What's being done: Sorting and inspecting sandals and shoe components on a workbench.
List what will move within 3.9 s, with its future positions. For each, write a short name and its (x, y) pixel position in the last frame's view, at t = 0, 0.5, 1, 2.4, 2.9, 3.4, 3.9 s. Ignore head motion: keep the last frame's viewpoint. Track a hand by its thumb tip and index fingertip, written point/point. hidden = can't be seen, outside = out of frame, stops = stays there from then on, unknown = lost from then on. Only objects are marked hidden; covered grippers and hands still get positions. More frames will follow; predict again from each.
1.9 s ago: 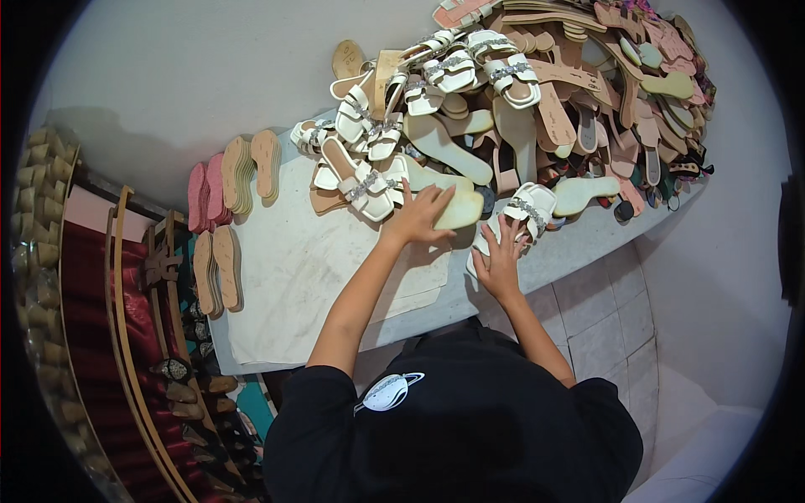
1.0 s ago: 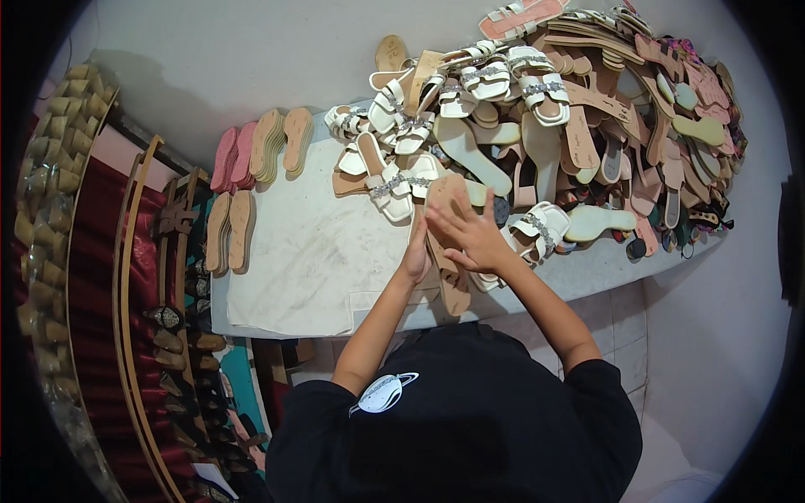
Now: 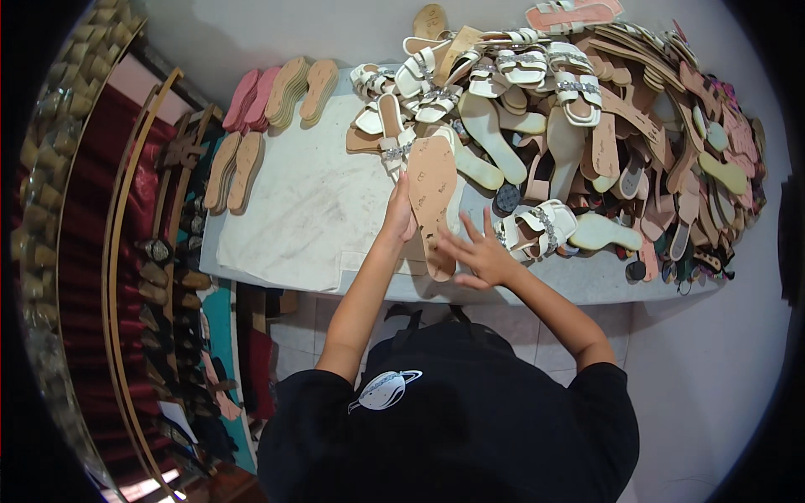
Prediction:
tan sole with dark marks: (434, 205) (392, 207) (308, 180) (286, 92) (288, 91) (293, 98) (297, 98)
left hand: (400, 174)/(423, 168) (359, 182)/(383, 174) (275, 162)/(293, 152) (273, 111)/(279, 104) (276, 113)/(280, 106) (281, 88)/(276, 83) (290, 84)/(292, 82)
right hand: (452, 288)/(433, 255) (416, 293)/(411, 247) (315, 246)/(328, 197) (278, 132)/(295, 100) (279, 131)/(296, 99) (301, 96)/(317, 86) (301, 87)/(316, 81)

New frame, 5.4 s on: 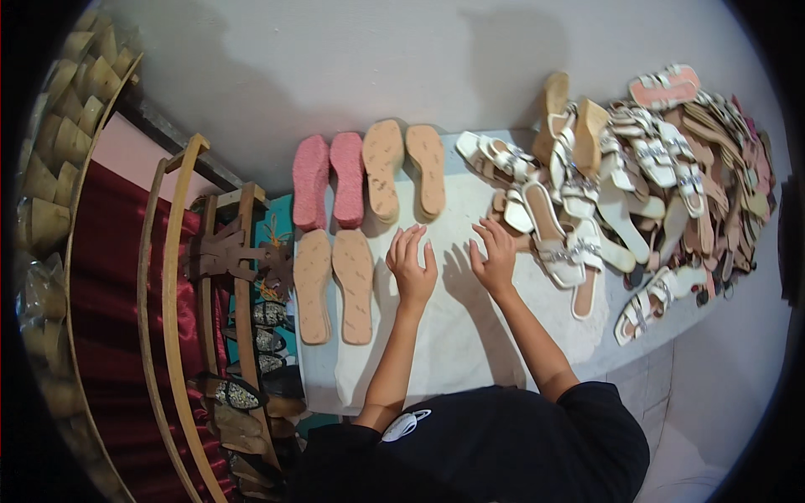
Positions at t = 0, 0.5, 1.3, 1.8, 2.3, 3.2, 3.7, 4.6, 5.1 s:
tan sole with pale green underside: (611, 253) (611, 253) (608, 250) (637, 250) (642, 245) (616, 260) (619, 264) (611, 290) (595, 302)
left hand: (428, 246)/(422, 230) (552, 310)/(557, 297) (603, 259)/(615, 240) (634, 273)/(645, 249) (608, 275)/(605, 250) (607, 277)/(591, 254) (609, 284)/(595, 261) (595, 311)/(588, 285) (582, 327)/(574, 302)
right hand: (474, 244)/(477, 229) (572, 321)/(580, 308) (633, 292)/(638, 278) (642, 283)/(657, 261) (646, 278)/(653, 263) (610, 330)/(613, 318) (621, 316)/(622, 290) (618, 291)/(622, 257) (597, 265)/(589, 240)

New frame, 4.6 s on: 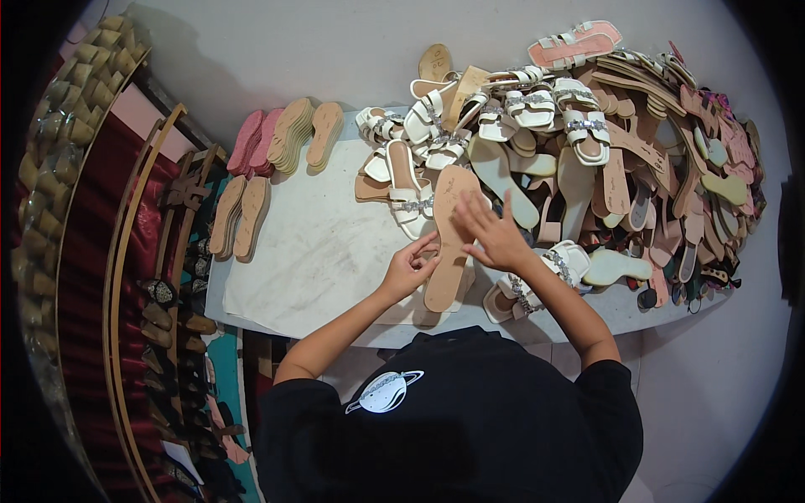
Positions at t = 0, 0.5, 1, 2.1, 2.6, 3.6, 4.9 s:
tan sole with pale green underside: (452, 236) (434, 249) (343, 225) (307, 131) (317, 126) (318, 126) (322, 130)
left hand: (438, 261)/(434, 234) (422, 277)/(416, 248) (348, 254)/(336, 233) (299, 170)/(305, 163) (306, 170)/(313, 163) (310, 167)/(314, 163) (457, 243)/(458, 222)
right hand: (463, 240)/(463, 199) (439, 209)/(427, 181) (376, 257)/(380, 221) (310, 176)/(320, 149) (317, 164)/(326, 139) (318, 169)/(331, 143) (482, 244)/(495, 225)

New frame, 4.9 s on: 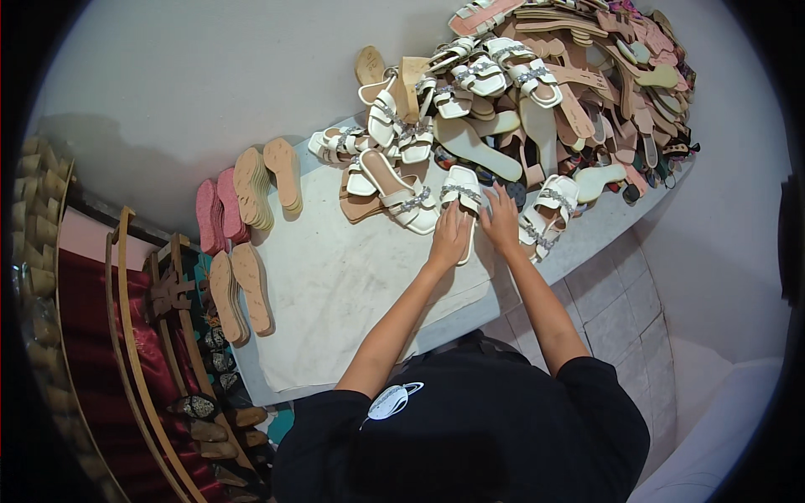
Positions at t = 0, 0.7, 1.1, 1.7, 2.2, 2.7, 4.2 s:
tan sole with pale green underside: (477, 148) (476, 149) (493, 218) (493, 225) (495, 235) (495, 241) (317, 246)
left hand: (465, 220)/(455, 202) (491, 197)/(476, 184) (475, 204)/(468, 194) (482, 246)/(475, 228) (483, 254)/(473, 232) (485, 261)/(473, 234) (320, 267)/(312, 255)
right hand: (483, 211)/(487, 191) (502, 179)/(506, 151) (500, 253)/(497, 242) (508, 306)/(490, 291) (505, 262)/(489, 232) (497, 214)/(475, 198) (335, 310)/(346, 258)

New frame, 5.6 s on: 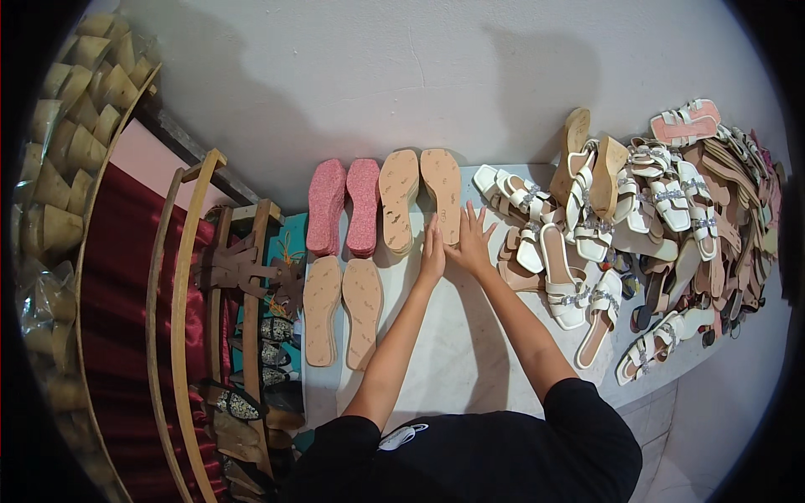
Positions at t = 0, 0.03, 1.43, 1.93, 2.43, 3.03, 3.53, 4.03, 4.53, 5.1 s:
tan sole with pale green underside: (696, 321) (696, 321) (696, 321) (696, 321) (696, 321) (707, 335) (696, 356) (604, 391) (512, 363) (461, 335)
left hand: (440, 229)/(438, 214) (440, 229)/(437, 214) (625, 344)/(632, 331) (674, 347)/(681, 335) (672, 340)/(682, 323) (688, 337)/(699, 331) (684, 348)/(690, 334) (591, 350)/(589, 332) (490, 323)/(486, 310) (427, 290)/(429, 281)
right hand: (438, 245)/(466, 210) (438, 245)/(465, 210) (625, 350)/(634, 343) (677, 350)/(682, 345) (673, 340)/(678, 329) (694, 353)/(704, 344) (697, 358)/(715, 348) (623, 352)/(636, 320) (518, 433)/(512, 421) (483, 418)/(471, 406)

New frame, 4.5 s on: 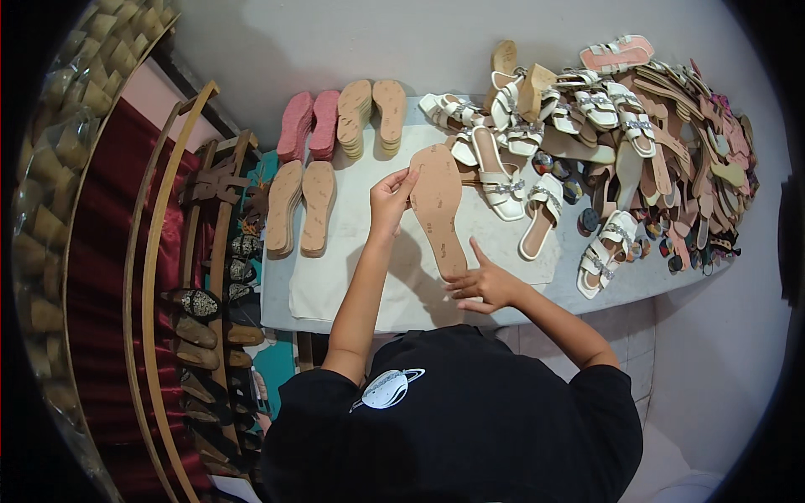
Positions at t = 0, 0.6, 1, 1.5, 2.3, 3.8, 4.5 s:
tan sole with pale green underside: (439, 211) (396, 194) (395, 179) (388, 167) (354, 104) stops
left hand: (415, 173)/(415, 172) (366, 157)/(370, 157) (371, 144)/(374, 145) (365, 133)/(369, 135) (345, 134)/(346, 128) (352, 135)/(344, 126) (407, 175)/(396, 157)
right hand: (462, 309)/(456, 299) (426, 296)/(411, 279) (406, 253)/(422, 196) (402, 238)/(412, 190) (356, 154)/(374, 120) (352, 153)/(371, 124) unknown

